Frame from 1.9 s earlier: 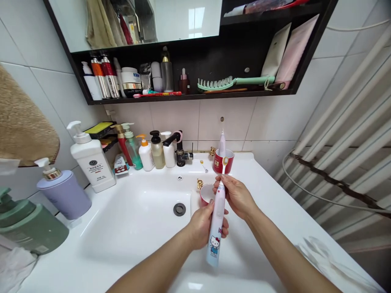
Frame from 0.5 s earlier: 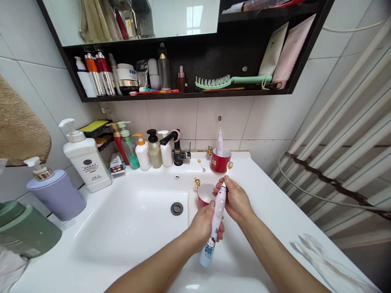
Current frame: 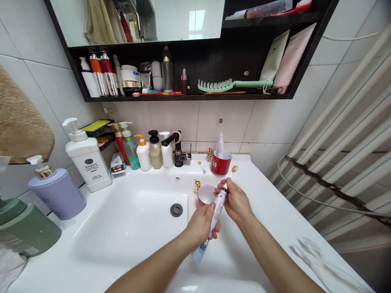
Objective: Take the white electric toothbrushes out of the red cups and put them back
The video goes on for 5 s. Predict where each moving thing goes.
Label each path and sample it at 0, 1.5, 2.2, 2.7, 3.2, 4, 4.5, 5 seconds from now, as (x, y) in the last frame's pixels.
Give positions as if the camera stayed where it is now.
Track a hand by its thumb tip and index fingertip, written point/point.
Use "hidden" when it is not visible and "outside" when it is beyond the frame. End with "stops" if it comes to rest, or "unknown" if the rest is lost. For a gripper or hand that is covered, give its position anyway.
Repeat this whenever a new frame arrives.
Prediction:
Hello Kitty electric toothbrush: (211, 224) (208, 223) (217, 232) (215, 234) (214, 230) (210, 224) (201, 209) (212, 186)
red cup with gold ornament: (205, 198) (205, 198) (205, 198) (205, 198) (205, 198) (205, 198) (205, 198) (208, 207)
white toothbrush head: (232, 173) (195, 167) stops
white toothbrush head: (202, 166) (209, 165) (235, 171) (232, 170) (232, 169) (229, 168) (206, 157) (214, 153)
left hand: (215, 201)/(220, 220) (207, 196)/(217, 212) (213, 203)/(224, 223) (212, 201)/(225, 222) (212, 199)/(224, 219) (213, 199)/(220, 217) (199, 186)/(210, 199) (203, 212)/(206, 202)
right hand: (225, 177)/(223, 182) (212, 173)/(210, 174) (228, 179)/(230, 185) (227, 178)/(226, 187) (226, 179)/(225, 188) (222, 178)/(220, 188) (206, 192)/(203, 192) (211, 176)/(210, 176)

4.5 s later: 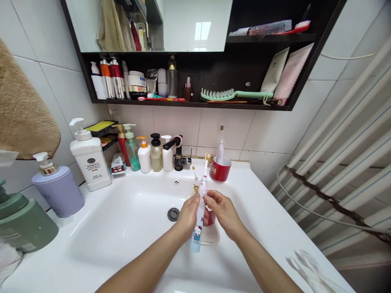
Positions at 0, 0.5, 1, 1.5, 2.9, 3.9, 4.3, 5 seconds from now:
Hello Kitty electric toothbrush: (199, 214) (211, 192) (214, 194) (257, 168) (248, 161) stops
pink-and-blue electric toothbrush: (220, 153) (220, 153) (220, 153) (220, 153) (210, 191) (215, 224) (215, 225) (203, 213)
red cup with gold ornament: (209, 216) (206, 213) (210, 218) (252, 189) (244, 177) stops
red cup with gold ornament: (221, 169) (221, 169) (221, 169) (221, 169) (210, 219) (206, 209) stops
white toothbrush head: (206, 164) (215, 160) (220, 167) (264, 143) (256, 138) stops
white toothbrush head: (221, 133) (221, 133) (221, 133) (221, 133) (219, 157) (232, 171) (231, 171) (205, 166)
left hand: (198, 192)/(208, 206) (201, 218)/(203, 208) (208, 218)/(210, 213) (254, 187)/(252, 183) (205, 224)/(212, 220) (212, 205)/(222, 227) (213, 209)/(221, 228) (197, 196)/(208, 212)
right hand: (204, 198)/(201, 197) (210, 182)/(209, 182) (214, 191)/(212, 192) (256, 166)/(253, 169) (213, 184)/(210, 180) (226, 180)/(224, 183) (225, 180)/(223, 184) (206, 172)/(205, 174)

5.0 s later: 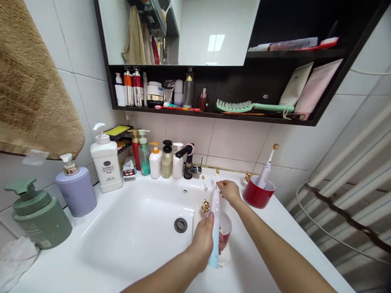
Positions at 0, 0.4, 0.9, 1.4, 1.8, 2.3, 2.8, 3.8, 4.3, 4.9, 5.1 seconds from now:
pink-and-blue electric toothbrush: (214, 228) (216, 228) (216, 227) (231, 251) (232, 253) (230, 251) (230, 250) (229, 246) (222, 228) (224, 210) (234, 183)
red cup with gold ornament: (221, 230) (221, 230) (221, 230) (221, 230) (221, 230) (221, 230) (221, 230) (221, 230) (221, 230) (219, 230) (227, 202)
white toothbrush head: (204, 182) (204, 182) (206, 179) (254, 192) (254, 191) (251, 190) (250, 190) (250, 188) (240, 177) (229, 181) (241, 157)
white toothbrush head: (218, 177) (208, 179) stops
left hand: (211, 210)/(221, 228) (209, 208)/(219, 223) (210, 208)/(220, 225) (227, 226)/(239, 255) (225, 224)/(241, 256) (223, 223)/(242, 257) (224, 222)/(240, 254) (226, 222)/(235, 246) (219, 211)/(227, 225) (220, 236)/(222, 232) (230, 207)/(230, 204)
right hand: (218, 183)/(217, 185) (208, 182)/(208, 183) (208, 185)/(206, 183) (249, 195)/(250, 197) (249, 195)/(250, 199) (248, 195)/(246, 199) (246, 195)/(244, 199) (243, 195)/(239, 201) (232, 201)/(227, 198) (223, 205)/(219, 203) (233, 179)/(230, 180)

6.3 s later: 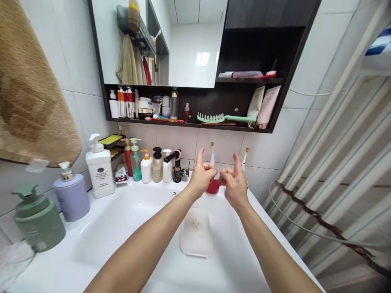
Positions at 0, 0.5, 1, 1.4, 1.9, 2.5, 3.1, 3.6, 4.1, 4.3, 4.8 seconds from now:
Hello Kitty electric toothbrush: (243, 167) (243, 167) (243, 167) (243, 167) (203, 208) (191, 205) (196, 239) (196, 241) (190, 235) (189, 230) (188, 227)
red cup with gold ornament: (245, 186) (245, 186) (245, 186) (238, 196) (205, 229) (195, 226) (196, 216) stops
white toothbrush head: (246, 155) (246, 155) (246, 155) (246, 155) (204, 175) (182, 159) (209, 189) (214, 190) (204, 183) (192, 181) (190, 183)
left hand: (216, 171)/(203, 150) (195, 160)/(214, 181) (194, 192)/(202, 216) (191, 210)/(195, 226) (205, 204)/(201, 196) (190, 186)/(191, 183) (197, 212)/(207, 227) (198, 213)/(208, 230) (191, 207)/(200, 220) stops
right hand: (223, 174)/(236, 156) (251, 173)/(232, 186) (227, 183)/(228, 190) (237, 193)/(238, 193) (208, 229)/(207, 229) (201, 229)/(198, 222) (207, 195)/(204, 198) (209, 195)/(209, 199) (203, 189)/(202, 189) (193, 186)/(192, 187) (196, 187)/(194, 186)

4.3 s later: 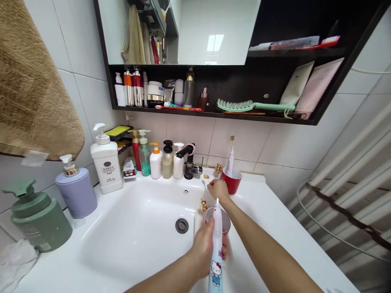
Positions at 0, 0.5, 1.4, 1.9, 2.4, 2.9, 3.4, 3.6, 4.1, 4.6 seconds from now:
Hello Kitty electric toothbrush: (216, 248) (210, 239) (233, 274) (239, 271) (230, 268) (231, 269) (240, 259) (241, 261) (242, 211) (233, 217)
red cup with gold ornament: (219, 221) (219, 221) (219, 221) (219, 221) (219, 221) (219, 221) (219, 221) (219, 221) (218, 225) (222, 235)
white toothbrush head: (210, 181) (207, 180) (248, 196) (246, 197) (243, 196) (243, 195) (255, 191) (255, 191) (277, 175) (240, 179)
left hand: (211, 212)/(224, 230) (210, 211)/(223, 228) (226, 229)/(242, 254) (225, 228)/(242, 254) (223, 223)/(236, 246) (225, 225)/(239, 246) (248, 253)/(242, 253) (249, 254)/(243, 254) (227, 239)/(226, 223) (222, 242)/(225, 239)
right hand: (209, 186)/(208, 187) (212, 186)/(209, 185) (243, 202)/(243, 205) (239, 206)/(241, 215) (236, 206)/(231, 212) (237, 206)/(231, 213) (247, 200)/(243, 208) (248, 200)/(243, 207) (241, 203)/(238, 197) (228, 210)/(226, 203)

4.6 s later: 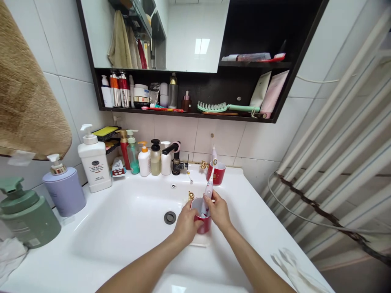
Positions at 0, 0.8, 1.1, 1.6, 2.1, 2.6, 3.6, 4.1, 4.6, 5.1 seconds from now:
Hello Kitty electric toothbrush: (207, 199) (244, 169) (240, 164) stops
pink-and-blue electric toothbrush: (214, 157) (214, 157) (214, 157) (206, 190) (213, 189) (205, 220) (210, 229) (210, 232) (204, 226) (203, 218)
red cup with gold ornament: (201, 217) (241, 186) (237, 179) stops
red cup with gold ornament: (216, 173) (216, 173) (219, 172) (209, 208) (204, 218) (201, 209) stops
white toothbrush head: (213, 139) (213, 139) (213, 139) (206, 164) (232, 152) (214, 172) (227, 181) (227, 182) (224, 180) (196, 175)
white toothbrush head: (213, 168) (251, 147) (247, 144) stops
left hand: (201, 222)/(203, 220) (244, 184)/(242, 181) (223, 172)/(223, 168) (209, 213)/(212, 208) (197, 219)/(204, 211) (201, 201)/(212, 215) (211, 210)/(216, 228) (210, 209)/(216, 230) (203, 205)/(211, 223) (193, 196)/(205, 210)
right hand: (206, 196)/(205, 191) (242, 168)/(240, 170) (238, 165)/(236, 167) (212, 184)/(213, 179) (219, 179)/(217, 173) (215, 185)/(209, 185) (222, 185)/(220, 192) (223, 185)/(221, 192) (222, 184)/(219, 187) (198, 177)/(198, 179)

